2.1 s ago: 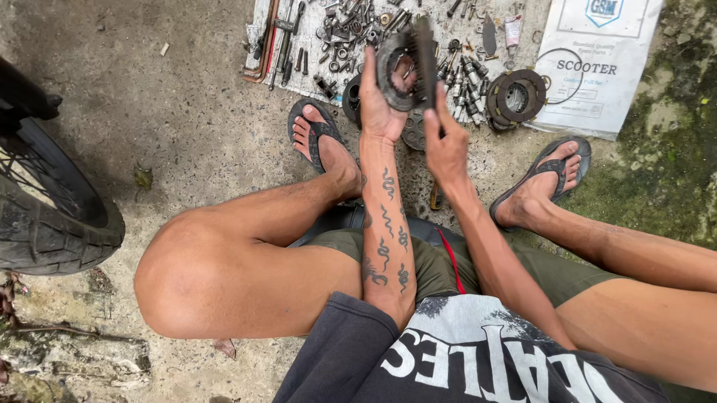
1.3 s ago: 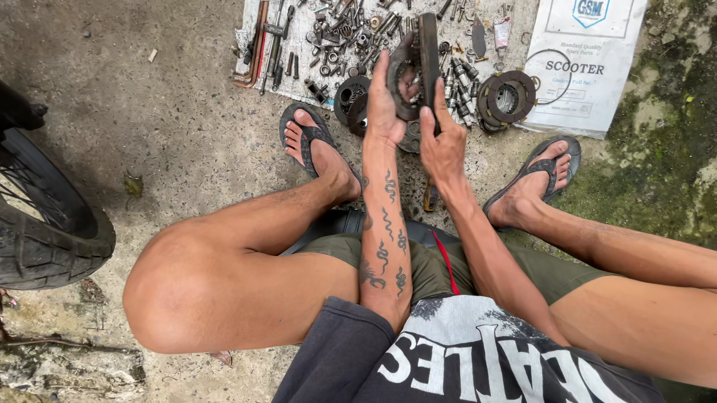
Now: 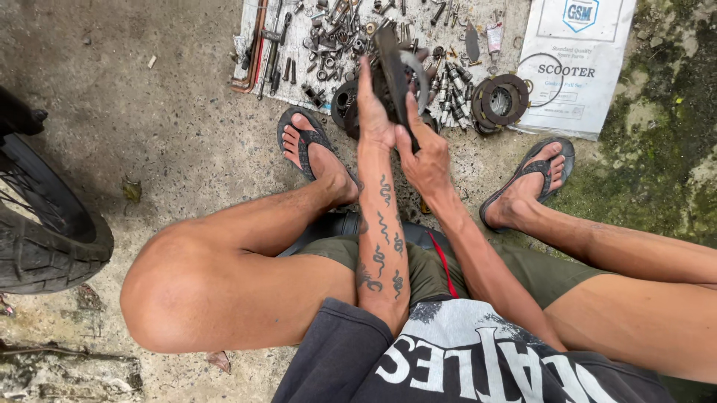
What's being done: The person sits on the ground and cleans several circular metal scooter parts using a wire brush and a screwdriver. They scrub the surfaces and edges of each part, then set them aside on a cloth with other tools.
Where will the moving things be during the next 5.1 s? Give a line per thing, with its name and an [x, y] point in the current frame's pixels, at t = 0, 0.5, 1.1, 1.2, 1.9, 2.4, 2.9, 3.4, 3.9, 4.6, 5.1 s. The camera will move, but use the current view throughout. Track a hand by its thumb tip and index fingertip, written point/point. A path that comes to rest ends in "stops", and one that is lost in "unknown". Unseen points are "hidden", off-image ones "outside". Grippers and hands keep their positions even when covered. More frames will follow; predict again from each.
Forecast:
wire brush: [395, 81] [484, 75] [407, 73] [395, 81] [383, 91] [403, 69] [408, 79] [388, 84] [388, 85] [383, 92] [411, 87]
grey steel clutch ring with inner teeth: [401, 83] [429, 92] [393, 84] [390, 85] [397, 81] [403, 81] [382, 82] [401, 78] [399, 78] [398, 80] [386, 84]
left hand: [366, 57]/[408, 44] [417, 67]/[429, 65] [351, 62]/[406, 38] [352, 62]/[393, 37] [349, 59]/[408, 36] [360, 63]/[410, 40] [343, 62]/[387, 45] [350, 59]/[410, 34] [354, 60]/[399, 32] [348, 61]/[401, 34] [357, 63]/[384, 39]
right hand: [405, 126]/[420, 94] [444, 106]/[453, 122] [427, 117]/[442, 86] [416, 122]/[425, 93] [399, 134]/[413, 101] [412, 116]/[433, 86] [406, 122]/[423, 92] [400, 132]/[414, 98] [410, 127]/[427, 94] [402, 134]/[417, 98] [416, 128]/[432, 97]

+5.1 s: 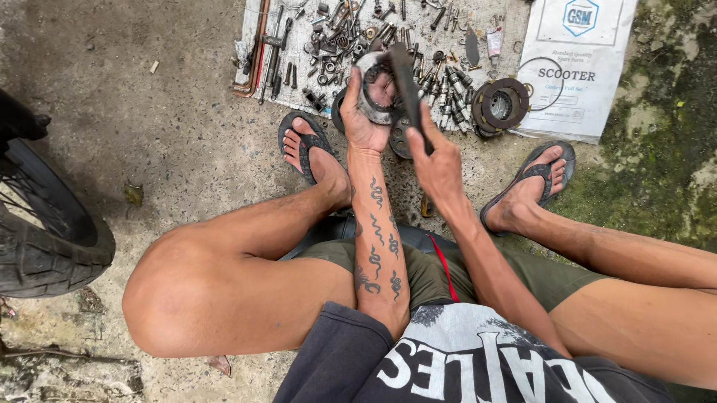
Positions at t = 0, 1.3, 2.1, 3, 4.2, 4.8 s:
left hand: [354, 68]/[381, 45] [350, 72]/[382, 48] [350, 73]/[391, 51] [353, 68]/[393, 52] [364, 68]/[409, 57] [339, 79]/[380, 72]
right hand: [413, 132]/[429, 101] [401, 133]/[415, 101] [397, 132]/[410, 94] [408, 121]/[424, 89] [398, 137]/[414, 106] [399, 134]/[409, 103]

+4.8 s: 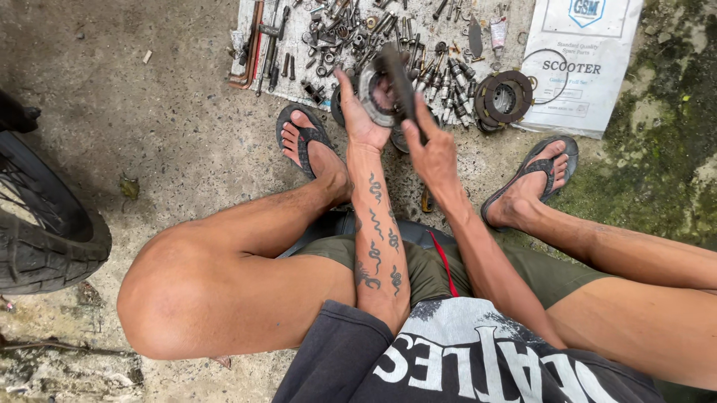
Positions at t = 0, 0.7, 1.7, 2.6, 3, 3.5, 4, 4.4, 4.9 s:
wire brush: [402, 90] [426, 82] [553, 108] [560, 104] [557, 94] [498, 93] [456, 104] stops
grey steel clutch ring with inner teeth: [384, 92] [392, 98] [378, 113] [382, 111] [369, 118] stops
brown clutch friction ring with outer tabs: [505, 96] [505, 96] [505, 96] [505, 96] [509, 100] [445, 95] [390, 105] [412, 90] [389, 89]
yellow-handled screwdriver: [426, 193] [426, 193] [426, 193] [426, 193] [426, 193] [426, 193] [426, 193] [426, 193] [410, 187]
left hand: [340, 73]/[383, 65] [357, 66]/[396, 64] [358, 107]/[356, 105] [381, 92]/[381, 89] [398, 98]/[399, 98] [429, 94]/[431, 97] [375, 94]/[373, 90] [377, 78]/[405, 67] [347, 82]/[383, 67]
right hand: [402, 130]/[413, 98] [425, 112]/[435, 88] [511, 124]/[515, 132] [529, 121]/[535, 127] [521, 111]/[542, 115] [458, 111]/[463, 112] [459, 125]/[456, 124] [433, 163]/[446, 180] [434, 164]/[436, 172]

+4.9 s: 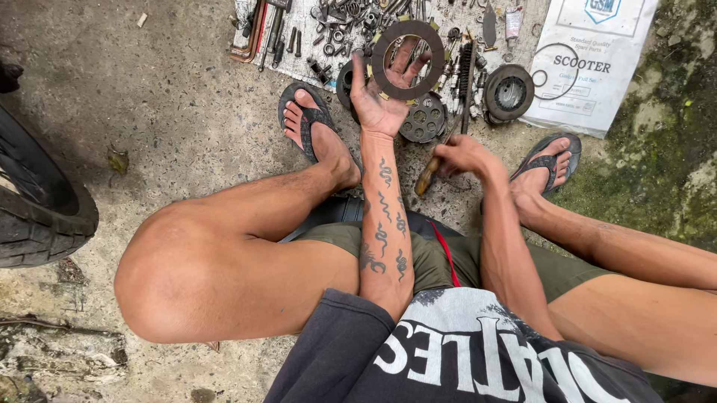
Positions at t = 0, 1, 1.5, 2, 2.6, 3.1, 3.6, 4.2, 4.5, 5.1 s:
brown clutch friction ring with outer tabs: [408, 60] [438, 76] [417, 72] [416, 72] [422, 73] [418, 73] [420, 77] stops
yellow-handled screwdriver: [437, 159] [469, 113] [459, 117] [425, 122] [437, 124] [431, 124] stops
left hand: [358, 54]/[397, 41] [408, 58]/[438, 32] [388, 52]/[419, 32] [386, 51]/[411, 24] [399, 50]/[424, 28] [396, 46]/[417, 27] [408, 48]/[427, 33] [403, 47]/[424, 31] [409, 50]/[428, 35] [408, 53]/[427, 38]
right hand: [439, 149]/[440, 158] [454, 90]/[459, 102] [465, 91]/[466, 76] [421, 115]/[418, 76] [429, 109]/[428, 71] [427, 117]/[426, 80] [429, 116]/[432, 74] stops

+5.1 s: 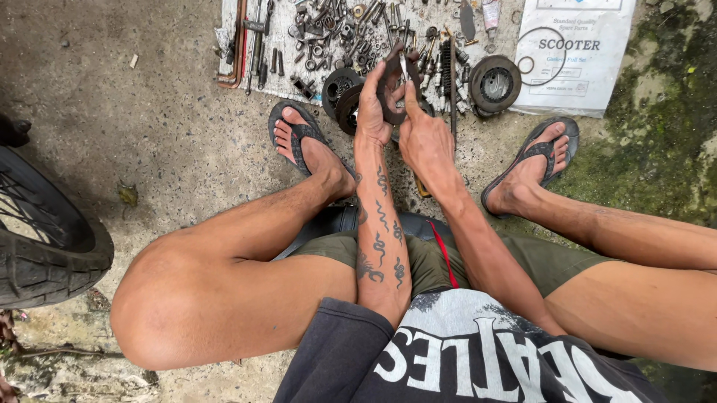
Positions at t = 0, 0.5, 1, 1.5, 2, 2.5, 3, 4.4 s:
brown clutch friction ring with outer tabs: [398, 88] [395, 86] [396, 86] [393, 86] [393, 86] [391, 87] [400, 87] [414, 93]
yellow-handled screwdriver: [413, 130] [406, 134] [406, 132] [405, 134] [406, 131] [410, 136] [421, 125] [452, 112]
left hand: [382, 65]/[400, 47] [369, 64]/[393, 41] [364, 67]/[391, 38] [355, 69]/[382, 38] [355, 72]/[384, 41] [354, 70]/[382, 38] [364, 68]/[399, 47] [396, 71]/[398, 79]
right hand: [410, 124]/[411, 86] [400, 121]/[401, 85] [397, 120]/[398, 82] [397, 119]/[395, 83] [396, 119]/[396, 85] [399, 120]/[394, 87] [409, 114]/[407, 78] [434, 96]/[439, 108]

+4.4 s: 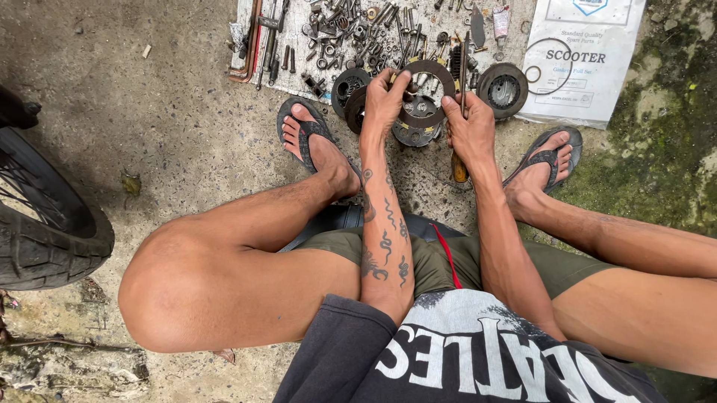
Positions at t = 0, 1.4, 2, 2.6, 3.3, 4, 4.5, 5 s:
brown clutch friction ring with outer tabs: [425, 94] [382, 78] [367, 74] [375, 74] [379, 69] [381, 52] [390, 53] [377, 50]
yellow-handled screwdriver: [462, 114] [417, 151] [409, 165] [411, 164] [410, 161] [418, 155] [420, 150] [426, 152]
left hand: [408, 72]/[409, 80] [355, 74]/[373, 53] [352, 81]/[363, 72] [354, 75]/[365, 52] [344, 73]/[361, 50] [350, 62]/[366, 39] [360, 60]/[376, 38] [347, 60]/[359, 42]
right hand: [445, 97]/[449, 110] [409, 137]/[404, 104] [403, 153]/[390, 129] [407, 150]/[395, 122] [408, 149]/[397, 120] [409, 138]/[399, 112] [413, 130]/[400, 101] [413, 136]/[404, 108]

